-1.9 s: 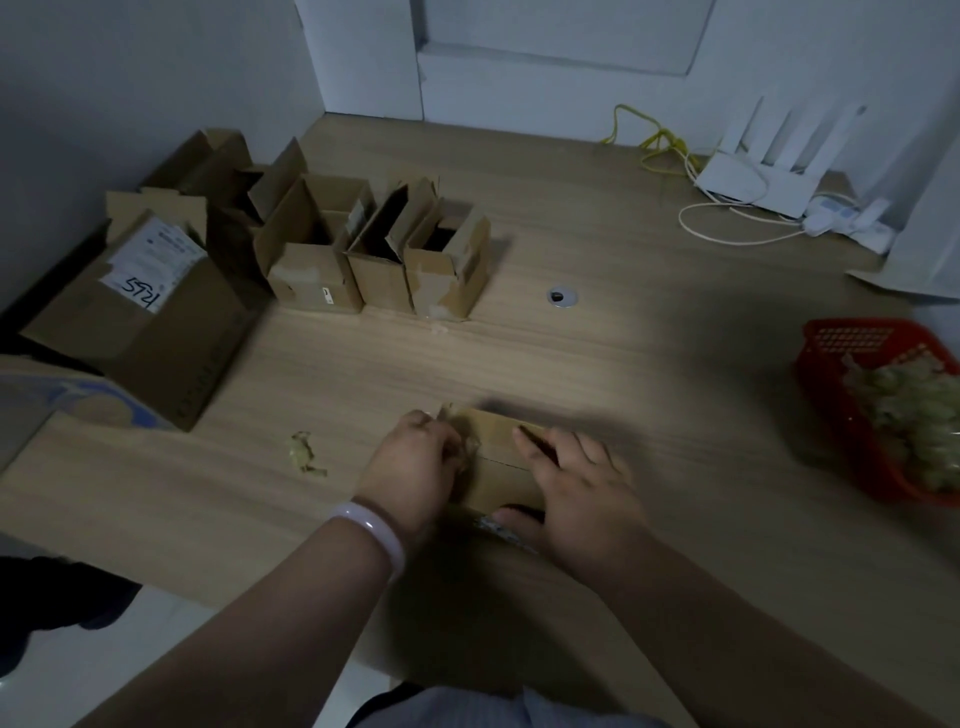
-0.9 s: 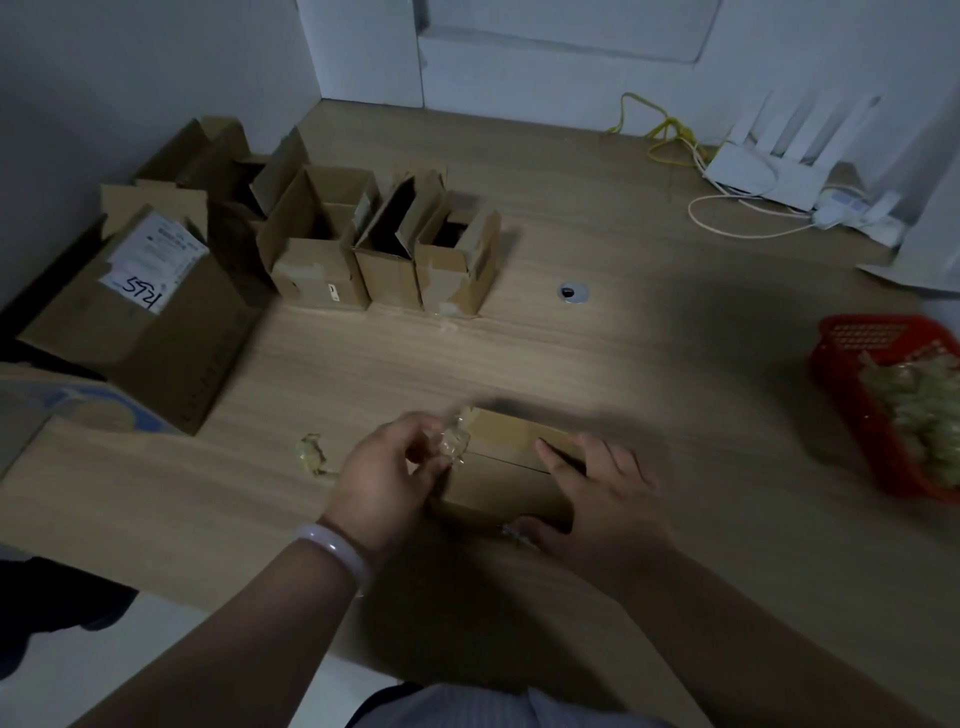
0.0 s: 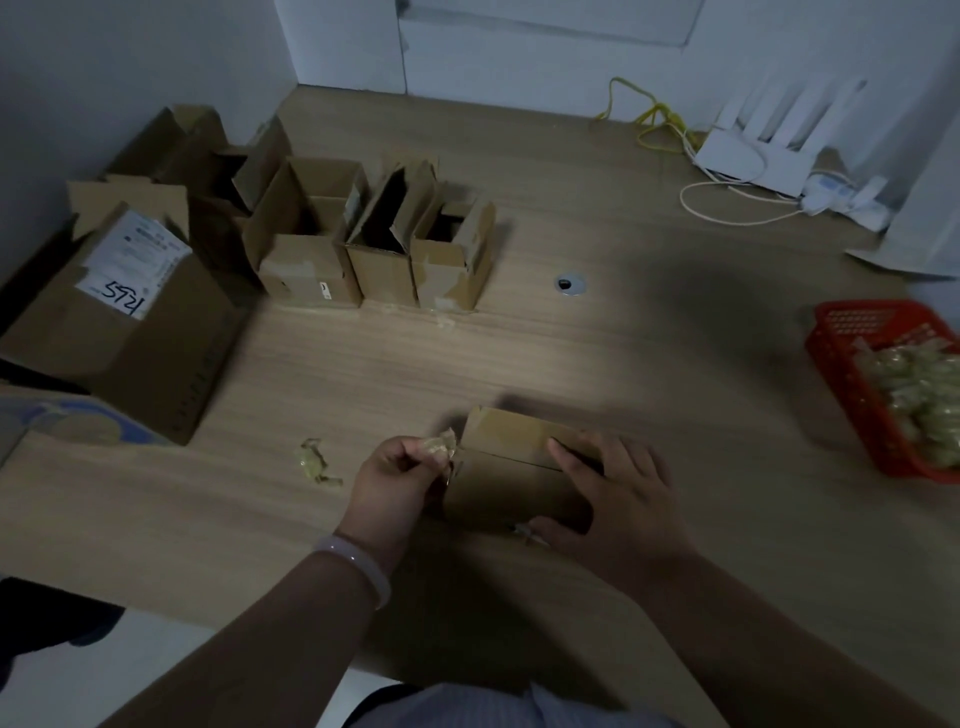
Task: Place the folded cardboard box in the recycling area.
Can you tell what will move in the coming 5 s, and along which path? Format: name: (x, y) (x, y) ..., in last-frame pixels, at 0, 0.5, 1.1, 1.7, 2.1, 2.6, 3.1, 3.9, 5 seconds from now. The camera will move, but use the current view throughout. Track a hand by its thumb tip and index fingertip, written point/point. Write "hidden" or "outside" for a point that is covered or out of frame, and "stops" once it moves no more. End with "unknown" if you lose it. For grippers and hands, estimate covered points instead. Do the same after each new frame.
small brown cardboard box: (531, 473) (531, 473) (530, 477) (532, 476) (545, 481) (551, 477) (555, 482) (551, 453) (568, 482)
crumpled piece of clear tape: (444, 447) (455, 456) (447, 462) (353, 449) (341, 436) (347, 395) stops
left hand: (439, 457)/(432, 458) (444, 463)/(449, 458) (443, 456)/(437, 456) (336, 438)/(344, 430) (353, 446)/(341, 450) (433, 435)/(449, 447) (481, 479)/(493, 486) (531, 482)/(488, 379) (450, 537)/(511, 490)
right hand: (532, 520)/(557, 442) (534, 522)/(556, 444) (534, 524)/(556, 447) (543, 523)/(557, 451) (604, 530)/(626, 466) (667, 493)/(648, 489) (636, 509)/(633, 521) (587, 499)/(642, 392) (651, 508)/(667, 505)

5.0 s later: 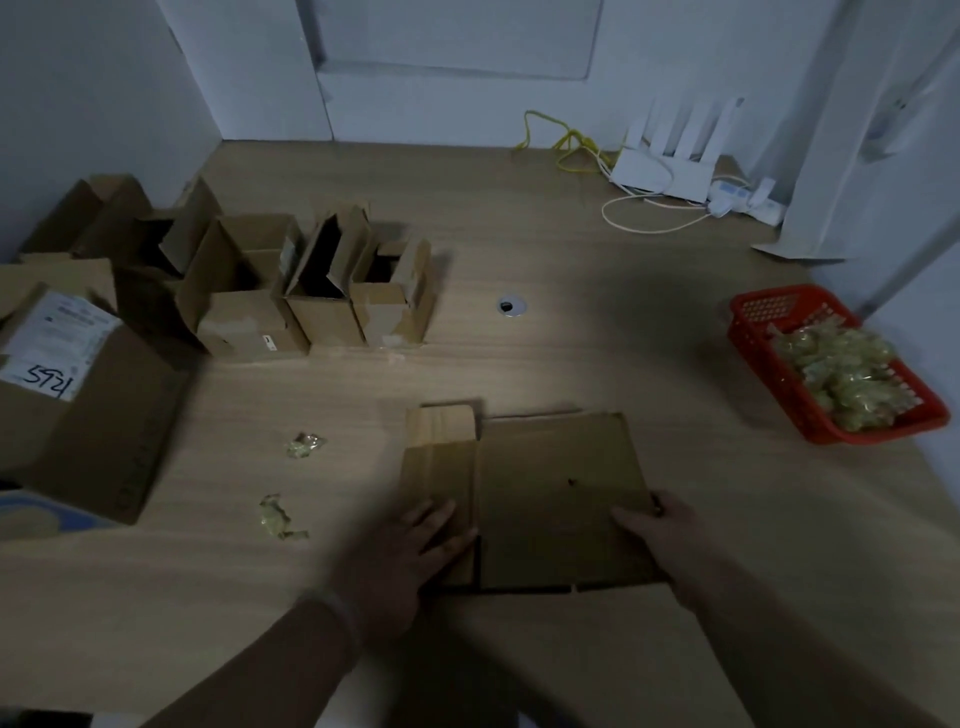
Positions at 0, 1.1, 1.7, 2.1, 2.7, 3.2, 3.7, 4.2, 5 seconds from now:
small brown cardboard box: (528, 498) (515, 503) (520, 505) (527, 512) (541, 547) (619, 632) outside hidden hidden
left hand: (421, 572)/(475, 516) (509, 539)/(495, 473) (506, 529)/(485, 486) (504, 568)/(481, 491) (460, 589)/(399, 550) (508, 621)/(481, 581) outside unknown
right hand: (608, 511)/(623, 505) (548, 519)/(571, 470) (563, 522)/(587, 473) (582, 545)/(605, 487) (629, 586)/(652, 557) (722, 715)/(756, 714) outside unknown

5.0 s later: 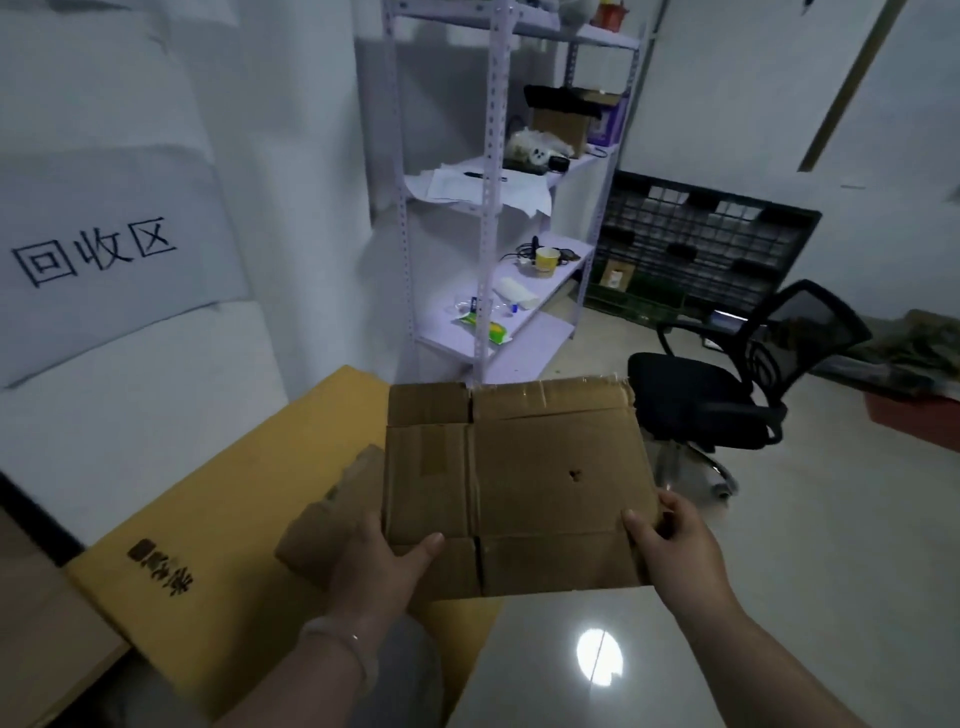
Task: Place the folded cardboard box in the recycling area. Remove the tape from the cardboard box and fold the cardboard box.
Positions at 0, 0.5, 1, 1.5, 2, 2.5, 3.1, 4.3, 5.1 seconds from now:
small brown cardboard box: (516, 488) (380, 497) (376, 482) (392, 463) (392, 463) hidden hidden hidden hidden
left hand: (440, 527)/(394, 505) (334, 568)/(294, 589) (352, 575)/(312, 591) (235, 592)/(150, 612) unknown
right hand: (626, 506)/(649, 485) (447, 472)/(467, 449) (429, 462)/(422, 433) (299, 525)/(243, 500) unknown

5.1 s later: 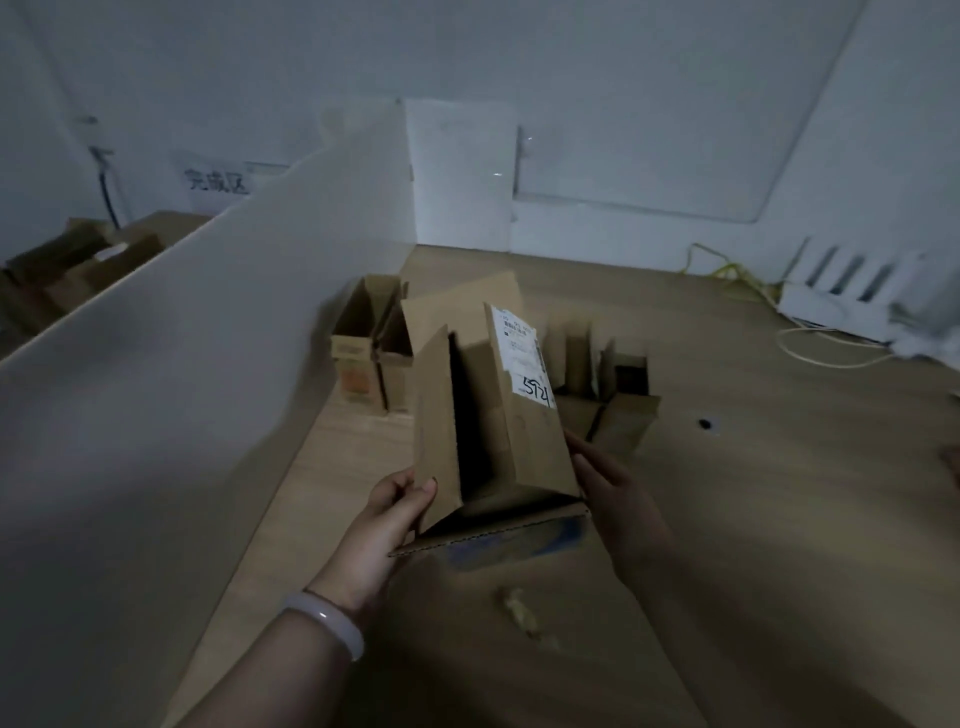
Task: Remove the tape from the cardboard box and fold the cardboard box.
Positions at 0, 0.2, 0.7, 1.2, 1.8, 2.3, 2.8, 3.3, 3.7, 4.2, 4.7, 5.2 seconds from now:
large cardboard box with white label and blue print: (492, 428) (550, 442) (690, 493) (799, 566) (773, 619) (776, 616) (780, 622) stops
narrow open cardboard box with shipping label: (576, 383) (624, 385) (624, 416) stops
left hand: (430, 487)/(436, 474) (519, 518)/(522, 498) (749, 652)/(712, 583) (793, 631)/(753, 570) (723, 587)/(703, 602) (692, 564)/(692, 573) (798, 655)/(771, 629) (774, 709)/(791, 704) (728, 617)/(743, 628) (783, 696)/(790, 657) (753, 628)/(751, 605) (758, 640)/(779, 616)
right hand: (571, 453)/(553, 430) (661, 479)/(654, 459) (934, 576)/(857, 563) outside outside outside/(910, 655) (879, 680)/(833, 606) (860, 673)/(812, 608) stops

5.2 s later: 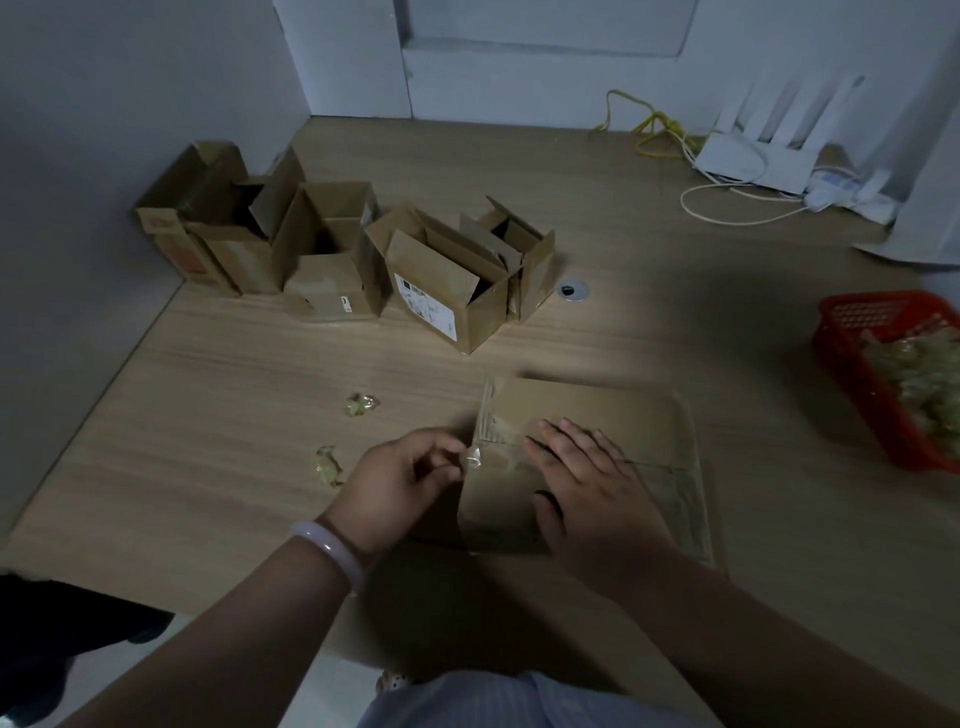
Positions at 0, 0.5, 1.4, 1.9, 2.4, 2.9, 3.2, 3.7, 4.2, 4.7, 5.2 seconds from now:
left hand: (455, 468)/(470, 445) (452, 443)/(453, 446) (469, 377)/(477, 377) (474, 382)/(483, 382) (449, 401)/(454, 409) (466, 427)/(466, 423) (462, 441)/(471, 442) (461, 452)/(470, 449) (452, 441)/(458, 446) (477, 428)/(473, 412) (481, 451)/(495, 440)

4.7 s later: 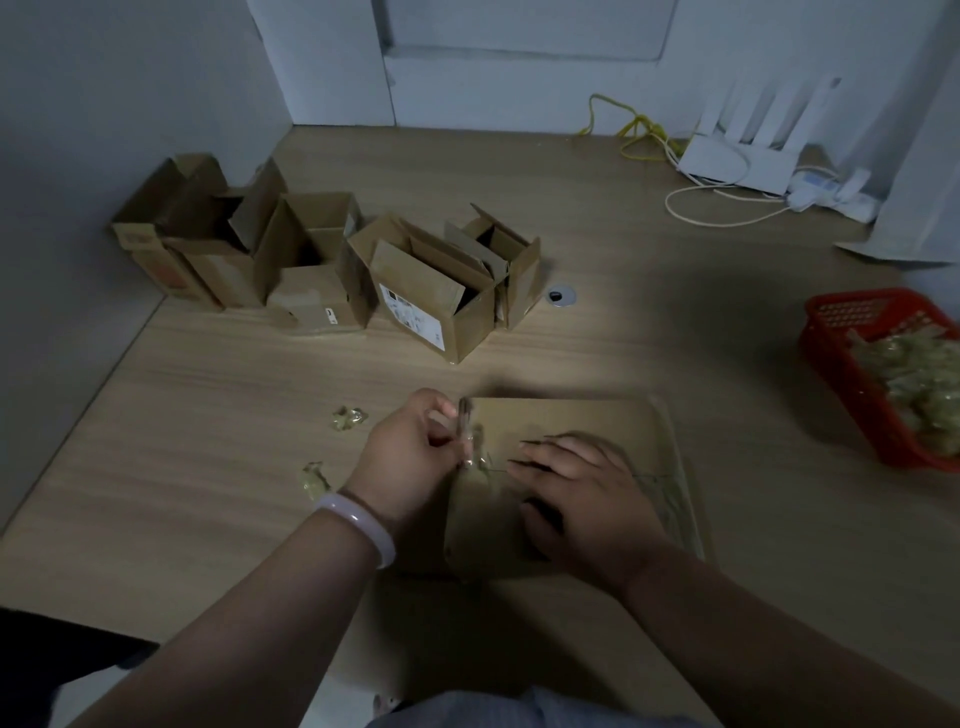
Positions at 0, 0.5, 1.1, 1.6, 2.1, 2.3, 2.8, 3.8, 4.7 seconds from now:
left hand: (466, 441)/(461, 426) (469, 465)/(484, 453) (578, 493)/(581, 408) (571, 499)/(584, 412) (576, 499)/(583, 412) (578, 496)/(582, 409) (580, 495)/(584, 409) (576, 494)/(577, 410) (577, 496)/(578, 414)
right hand: (523, 507)/(511, 469) (526, 504)/(515, 470) (676, 397)/(665, 387) (643, 401)/(644, 405) (673, 397)/(669, 408) (691, 408)/(692, 422) (663, 452)/(659, 428) (683, 463)/(672, 483) (688, 556)/(698, 579)

